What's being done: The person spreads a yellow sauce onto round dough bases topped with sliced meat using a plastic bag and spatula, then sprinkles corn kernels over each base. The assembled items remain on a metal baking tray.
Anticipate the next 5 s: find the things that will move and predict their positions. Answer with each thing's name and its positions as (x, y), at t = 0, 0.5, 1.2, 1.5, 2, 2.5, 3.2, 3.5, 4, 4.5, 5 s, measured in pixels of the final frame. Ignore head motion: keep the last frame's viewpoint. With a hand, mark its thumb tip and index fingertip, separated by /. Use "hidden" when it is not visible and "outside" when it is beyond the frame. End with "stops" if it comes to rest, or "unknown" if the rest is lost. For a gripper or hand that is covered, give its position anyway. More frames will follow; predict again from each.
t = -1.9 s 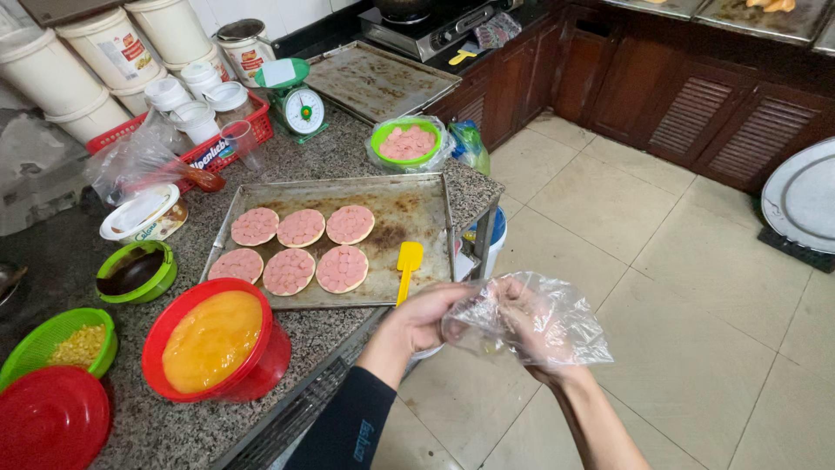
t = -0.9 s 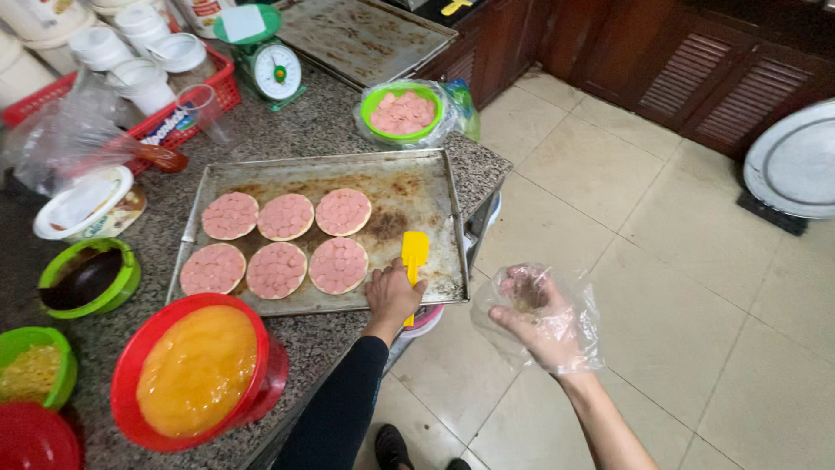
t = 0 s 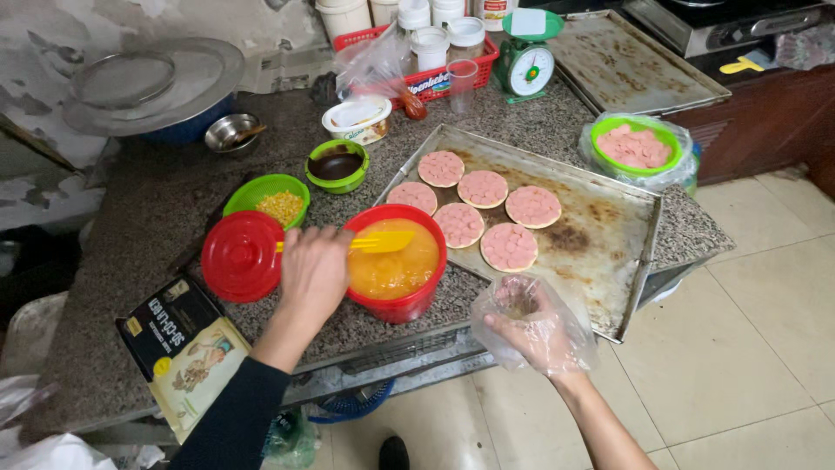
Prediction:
clear plastic piping bag: (532, 324) (493, 314) (475, 308) (478, 305) (466, 283) (487, 285) (491, 287) (488, 295) (485, 300) (493, 306) (477, 282)
yellow plastic spatula: (359, 243) (359, 246) (386, 263) (391, 261) (355, 226) (433, 250) (347, 236) (370, 263) (368, 263) (390, 265) (356, 223)
left hand: (339, 249)/(345, 237) (345, 251)/(349, 243) (377, 259)/(383, 259) (377, 255)/(385, 255) (330, 227)/(339, 222) (404, 268)/(417, 241) (334, 238)/(341, 225) (355, 271)/(364, 256) (360, 264)/(360, 267) (375, 261)/(383, 260) (335, 220)/(344, 216)
right hand: (488, 320)/(506, 284) (450, 306)/(476, 283) (430, 298)/(460, 281) (434, 298)/(455, 280) (423, 272)/(457, 243) (440, 260)/(496, 235) (443, 269)/(494, 247) (444, 282)/(496, 259) (439, 284)/(489, 262) (447, 292)/(495, 268) (429, 267)/(480, 241)

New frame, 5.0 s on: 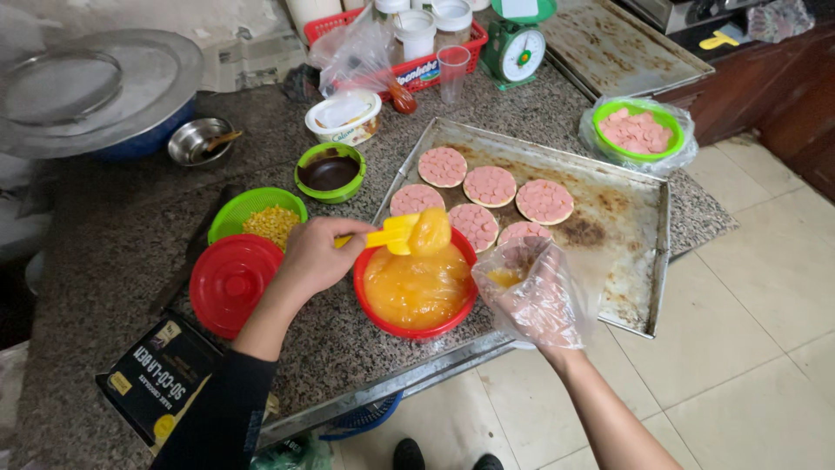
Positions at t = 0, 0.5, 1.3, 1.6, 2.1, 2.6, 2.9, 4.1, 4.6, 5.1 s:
clear plastic piping bag: (532, 290) (539, 275) (544, 309) (548, 315) (551, 320) (532, 293) (523, 282) (570, 271) (580, 254) (609, 266)
yellow plastic spatula: (385, 236) (475, 262) (379, 293) (406, 299) (415, 279) (389, 220) (436, 226) (386, 277) stops
left hand: (363, 236)/(371, 230) (454, 296)/(465, 258) (364, 298)/(366, 292) (393, 299)/(398, 292) (398, 276)/(406, 267) (371, 221)/(377, 212) (406, 240)/(420, 222) (497, 242)/(518, 261) (510, 194)/(515, 210) (611, 244)/(604, 222)
right hand: (477, 279)/(528, 244) (476, 268)/(534, 225) (499, 297)/(545, 263) (501, 301)/(548, 269) (502, 311)/(550, 275) (476, 284)/(528, 246) (464, 269)/(517, 239) (536, 298)/(598, 196) (588, 290)/(571, 269) (599, 271)/(591, 220)

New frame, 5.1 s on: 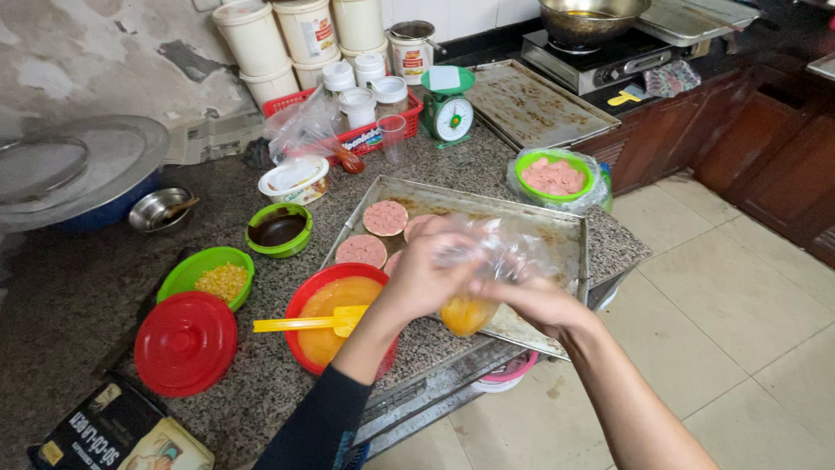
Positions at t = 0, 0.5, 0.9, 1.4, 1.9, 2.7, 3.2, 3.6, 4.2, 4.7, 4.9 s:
clear plastic piping bag: (483, 281) (539, 240) (545, 296) (576, 294) (555, 241) (537, 241) stops
red plastic tub of yellow sauce: (342, 321) (342, 321) (342, 321) (342, 321) (342, 321) (342, 321) (342, 321) (334, 295) (43, 202) (12, 271) (10, 268)
left hand: (482, 261)/(478, 244) (517, 239)/(531, 229) (551, 261)/(556, 282) (567, 283)/(578, 303) (561, 259)/(548, 258) (461, 209)/(466, 211) (271, 324)/(294, 332) (230, 289)/(281, 306) outside outside outside
right hand: (480, 287)/(478, 246) (520, 226)/(501, 231) (540, 244)/(528, 258) (593, 227)/(578, 239) (637, 270)/(622, 271) (529, 226)/(497, 237) (421, 255)/(399, 287) (408, 221)/(379, 268) (133, 127)/(117, 186) (88, 203)/(81, 253) (80, 201)/(77, 250)

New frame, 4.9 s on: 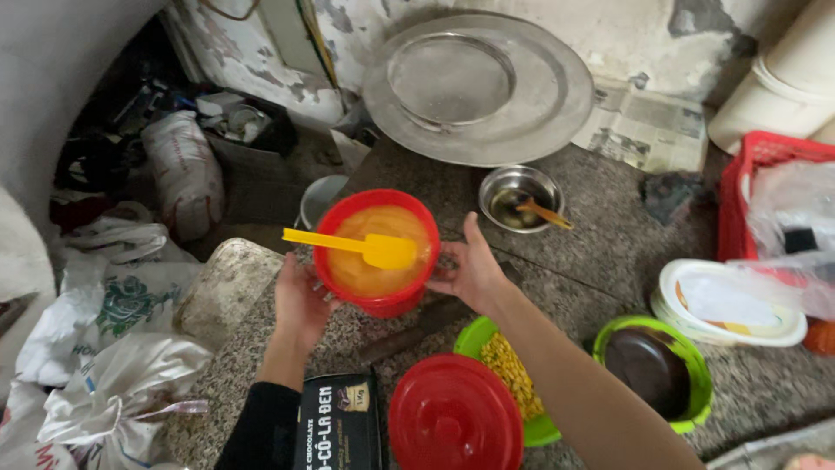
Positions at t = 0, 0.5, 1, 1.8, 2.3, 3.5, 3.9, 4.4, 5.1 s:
red plastic tub of yellow sauce: (377, 252) (402, 281) hidden hidden hidden hidden hidden hidden hidden
left hand: (291, 254)/(324, 263) (498, 287)/(504, 270) outside outside outside unknown
right hand: (473, 213)/(427, 245) (640, 311)/(614, 310) outside unknown

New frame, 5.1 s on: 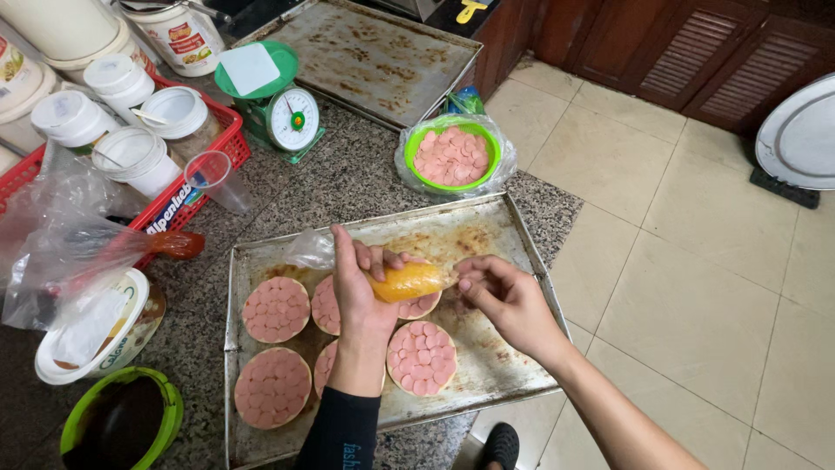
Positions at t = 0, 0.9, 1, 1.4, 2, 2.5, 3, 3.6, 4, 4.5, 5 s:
clear plastic piping bag: (394, 277) (398, 276) (391, 274) (369, 281) (372, 264) (372, 257) (356, 268) (338, 280) (295, 277) (294, 293) (284, 304)
left hand: (332, 230)/(361, 265) (366, 238)/(379, 248) (347, 231)/(377, 248) (299, 240)/(333, 264) (327, 225)/(350, 249) (339, 217)/(357, 242) (331, 229)/(346, 256) (303, 243)/(320, 268) (240, 254)/(276, 264) (259, 255)/(284, 278) (255, 262)/(280, 286)
right hand: (465, 285)/(457, 274) (470, 278)/(465, 289) (466, 274)/(462, 282) (437, 278)/(434, 286) (496, 256)/(478, 263) (491, 250)/(472, 258) (475, 247)/(456, 254) (464, 248)/(447, 256) (447, 246)/(428, 255) (414, 252)/(394, 262) (406, 253)/(388, 262)

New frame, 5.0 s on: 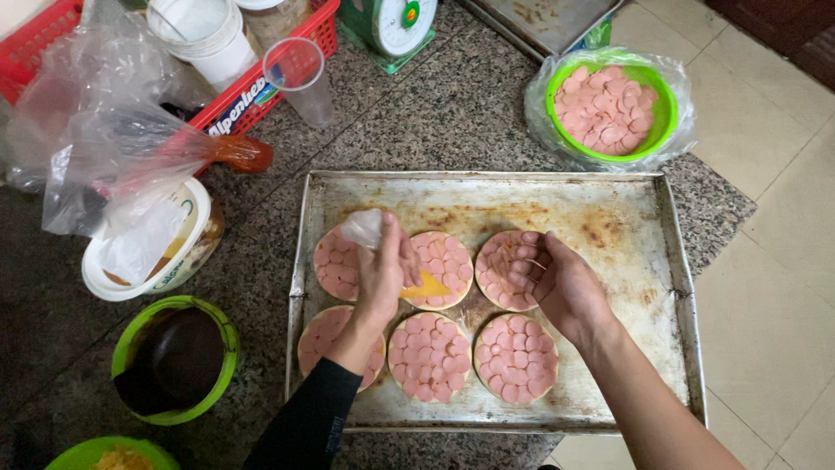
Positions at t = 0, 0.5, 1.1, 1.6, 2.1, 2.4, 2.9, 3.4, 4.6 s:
clear plastic piping bag: (408, 274) (378, 280) (324, 258) (294, 250) (279, 233) (296, 269) (289, 291) (210, 298) (271, 390)
left hand: (383, 214)/(402, 248) (350, 224)/(369, 253) (254, 222)/(304, 232) (222, 217)/(272, 228) (219, 196)/(258, 210) (250, 228)/(286, 246) (236, 248)/(275, 269) (127, 281)/(191, 276) (222, 363)/(259, 369)
right hand: (553, 236)/(528, 242) (534, 232)/(514, 244) (513, 232)/(488, 241) (461, 208)/(434, 222) (458, 205)/(431, 219) (448, 203)/(422, 217) (433, 204)/(409, 220) (411, 228)/(390, 244) (407, 279)/(389, 299)

